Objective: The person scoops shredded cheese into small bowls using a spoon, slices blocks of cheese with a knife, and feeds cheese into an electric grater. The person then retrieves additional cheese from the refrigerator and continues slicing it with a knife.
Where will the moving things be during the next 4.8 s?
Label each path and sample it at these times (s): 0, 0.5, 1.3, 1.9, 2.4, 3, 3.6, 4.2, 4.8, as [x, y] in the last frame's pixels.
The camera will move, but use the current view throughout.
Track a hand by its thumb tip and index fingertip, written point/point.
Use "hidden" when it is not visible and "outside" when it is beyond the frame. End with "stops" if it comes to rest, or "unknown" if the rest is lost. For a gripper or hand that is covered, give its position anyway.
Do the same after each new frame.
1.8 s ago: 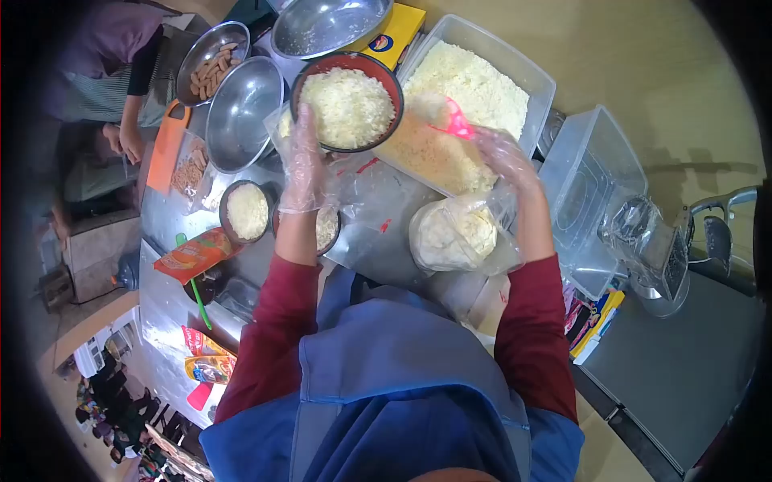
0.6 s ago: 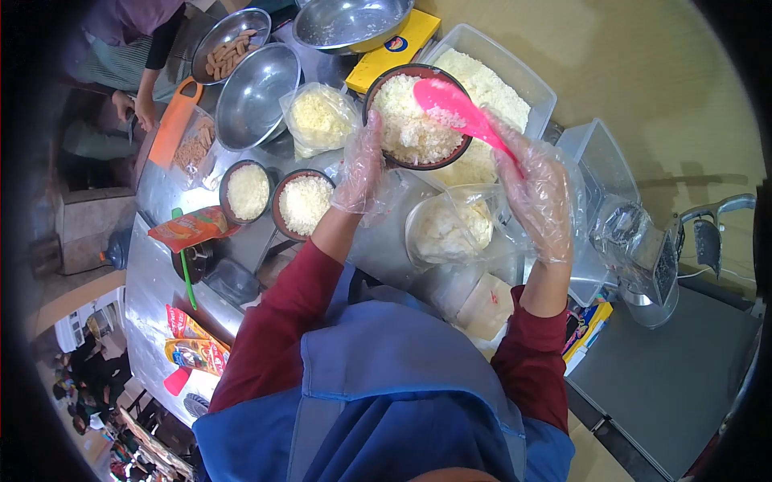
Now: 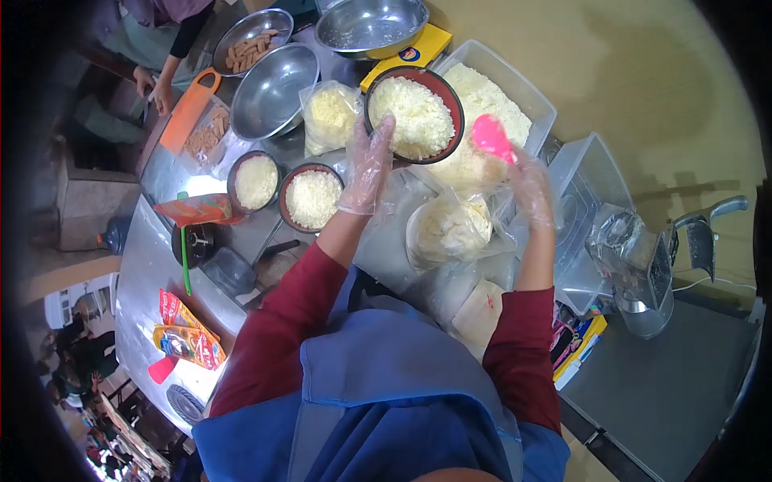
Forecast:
red and black bowl: [414, 114] [396, 146] [268, 301] [204, 324] [169, 345] [172, 335] [213, 329] [235, 323] [277, 292]
pink plastic spoon: [492, 139] [512, 105] [475, 151] stops
orange sauce pouch: [195, 210] [195, 210] [195, 210] [193, 212] [215, 227] [200, 265] [211, 256] [202, 250] [203, 251]
left hand: [387, 114]/[376, 105] [362, 153]/[366, 140] [243, 320]/[256, 299] [191, 346]/[202, 327] [165, 366]/[172, 351] [166, 356]/[173, 341] [199, 348]/[211, 334] [219, 338]/[233, 328] [261, 315]/[266, 306]
right hand: [514, 164]/[513, 143] [523, 155]/[520, 126] [459, 186]/[469, 142] [192, 240]/[199, 206] [216, 244]/[241, 236] [201, 281]/[225, 272] [220, 290]/[217, 242] [216, 272]/[210, 237] [267, 191]/[276, 178]

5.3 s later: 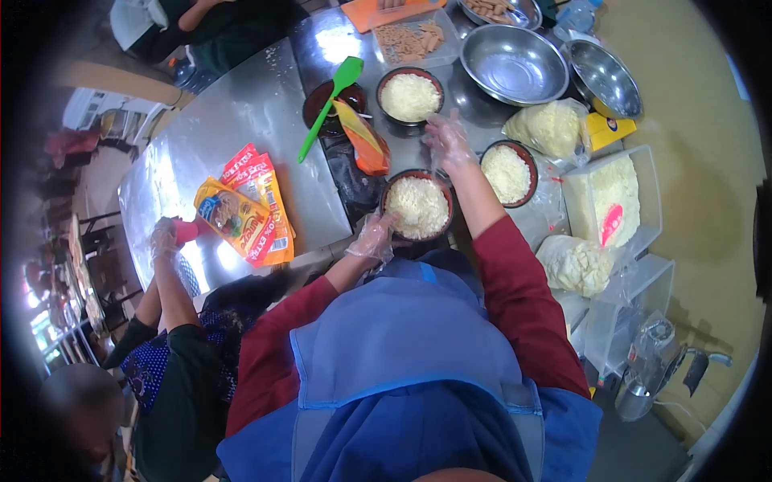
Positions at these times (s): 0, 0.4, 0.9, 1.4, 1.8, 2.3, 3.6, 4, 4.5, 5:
red and black bowl: [417, 206] [425, 171] [428, 156] [440, 158] [461, 169] [444, 167] stops
red and black bowl: [507, 174] [507, 174] [507, 173] [492, 140] [492, 137] stops
clear plastic sheet: [533, 304] [533, 304] [533, 304] [533, 304] [533, 304] [533, 304] [533, 304] [533, 304] [530, 316] [534, 320]
left hand: [396, 212]/[402, 209] [411, 189]/[408, 180] [414, 167]/[414, 164] [536, 70]/[538, 66] [546, 111]/[547, 104] [427, 168]/[432, 176] [517, 286]/[512, 271] [550, 341]/[553, 322] [547, 315]/[540, 314] [553, 312]/[548, 320]
right hand: [429, 116]/[451, 110] [511, 208]/[510, 221] [509, 198]/[497, 203] [500, 164]/[493, 168] [483, 140]/[479, 143] [547, 253]/[533, 247] [579, 356]/[578, 347] [568, 364]/[576, 355] [558, 361]/[562, 358] [558, 351]/[562, 349]

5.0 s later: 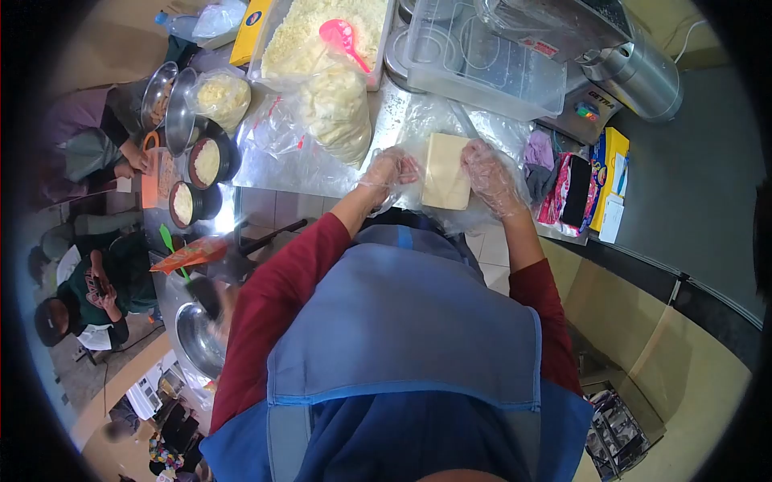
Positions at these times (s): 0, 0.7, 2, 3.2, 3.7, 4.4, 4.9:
black-handled knife: [464, 124] [464, 124] [471, 178] [495, 208] [467, 197] [490, 188] [494, 181]
clear plastic sheet: [444, 165] [439, 170] [448, 167] [456, 179] stops
left hand: [402, 151]/[411, 160] [408, 150]/[402, 155] [409, 162]/[406, 165] [394, 173]/[406, 176] [382, 161]/[367, 151] [433, 110]/[433, 104] [430, 114]/[425, 110]
right hand: [466, 165]/[467, 157] [458, 221]/[459, 219] [496, 193]/[496, 162] [512, 196]/[512, 168] [487, 199]/[498, 192] stops

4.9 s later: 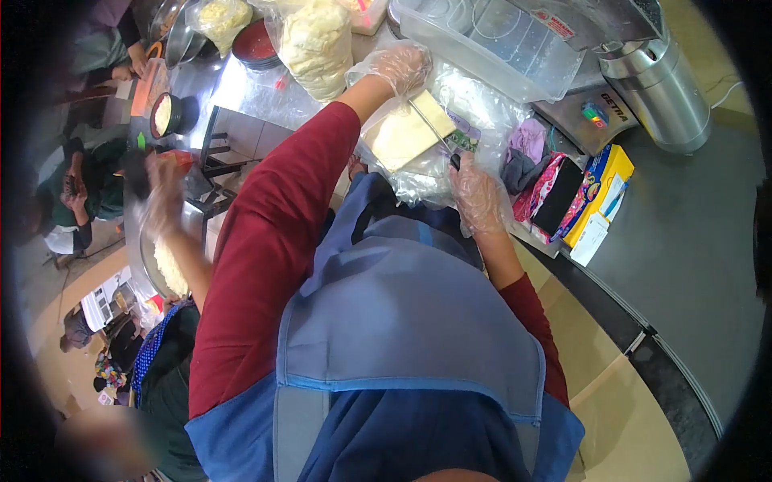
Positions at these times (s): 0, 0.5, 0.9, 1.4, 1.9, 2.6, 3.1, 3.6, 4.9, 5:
black-handled knife: [432, 128] [430, 128] [428, 131] [427, 127] [413, 129] [414, 138] [415, 144] [412, 134] [403, 131] [396, 133]
left hand: [419, 69]/[416, 65] [426, 74]/[428, 67] [431, 69]/[426, 67] [423, 69]/[424, 69] [391, 51]/[393, 46] [409, 75]/[408, 73] [405, 76]/[413, 58] [368, 113]/[364, 92] [350, 137]/[365, 143] [357, 156]/[375, 166]
right hand: [450, 168]/[463, 165] [447, 165]/[461, 163] [440, 162]/[456, 161] [442, 163]/[457, 162] [434, 170]/[450, 162] [429, 174]/[445, 171] [424, 168]/[439, 168] [425, 168]/[439, 167] [426, 188]/[443, 186] [423, 187]/[440, 184]

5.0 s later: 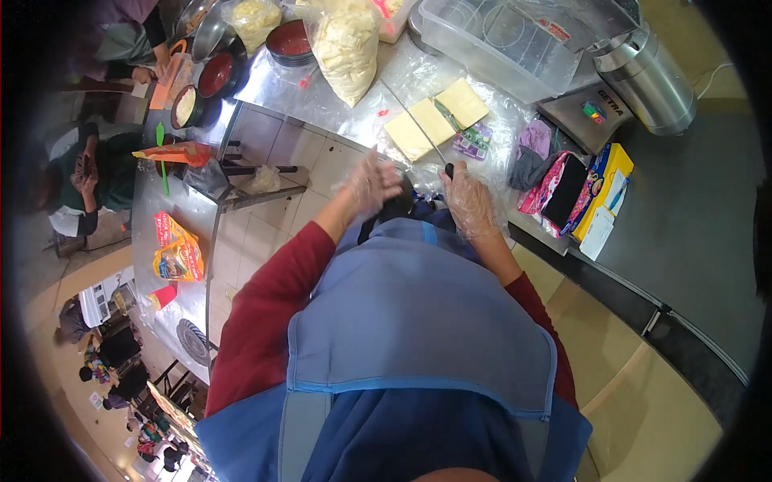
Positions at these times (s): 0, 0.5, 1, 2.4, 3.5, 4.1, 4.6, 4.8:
black-handled knife: [417, 125] [439, 116] [437, 122] [419, 143] [417, 151] [482, 158] [490, 153] [488, 151]
thick slice of cheese: [462, 102] [462, 102] [462, 102] [462, 102] [462, 102] [462, 102] [475, 113] [473, 118]
left hand: [378, 151]/[395, 161] [425, 156]/[431, 158] [431, 153]/[435, 158] [414, 76]/[412, 75] [413, 111]/[415, 78] [445, 122]/[458, 85] [468, 123]/[472, 99] [471, 131]/[479, 105]
right hand: [442, 175]/[457, 175] [458, 171]/[473, 170] [455, 177]/[469, 178] [431, 180]/[444, 180] [430, 177]/[437, 173] [465, 192]/[475, 197] stops

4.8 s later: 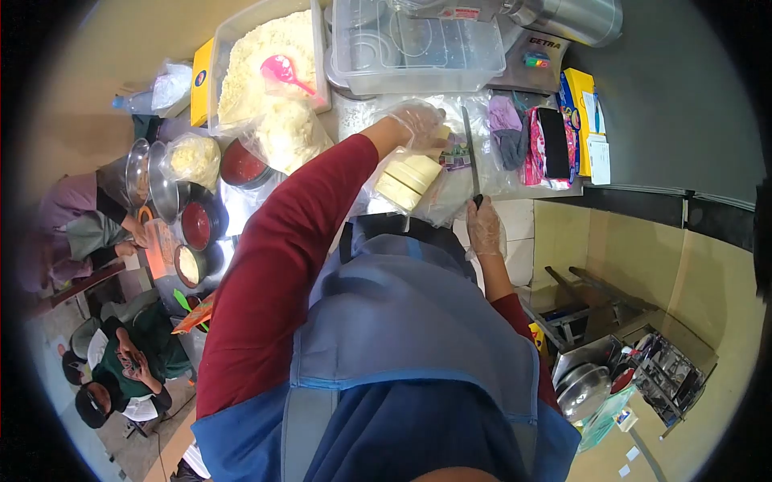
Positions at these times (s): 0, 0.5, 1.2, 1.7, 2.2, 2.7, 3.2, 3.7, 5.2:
red and black bowl: [199, 224] [199, 224] [199, 224] [203, 225] [193, 223] [162, 166] [174, 93] [198, 80] [192, 93]
pink plastic spoon: [282, 71] [282, 71] [282, 71] [289, 67] [276, 59] [271, 73] [255, 67] [210, 37] [214, 41]
black-handled knife: [470, 154] [439, 133] [418, 169] hidden hidden hidden hidden hidden hidden
thick slice of cheese: [439, 133] [420, 153] [423, 142] [423, 142] hidden hidden hidden hidden hidden
left hand: [446, 148]/[437, 119] [428, 186]/[433, 146] [224, 244]/[223, 243] [213, 231]/[217, 231] [205, 237]/[202, 235] [183, 192]/[170, 184] [174, 104]/[159, 109] [186, 100]/[186, 99] [178, 115]/[179, 113]
right hand: [470, 199]/[479, 203] [472, 179]/[481, 167] [281, 63]/[278, 57] [306, 88]/[308, 79] [287, 58]/[296, 52] [276, 70]/[288, 66] [261, 62]/[277, 62] [224, 37]/[215, 32] [227, 44]/[220, 37]

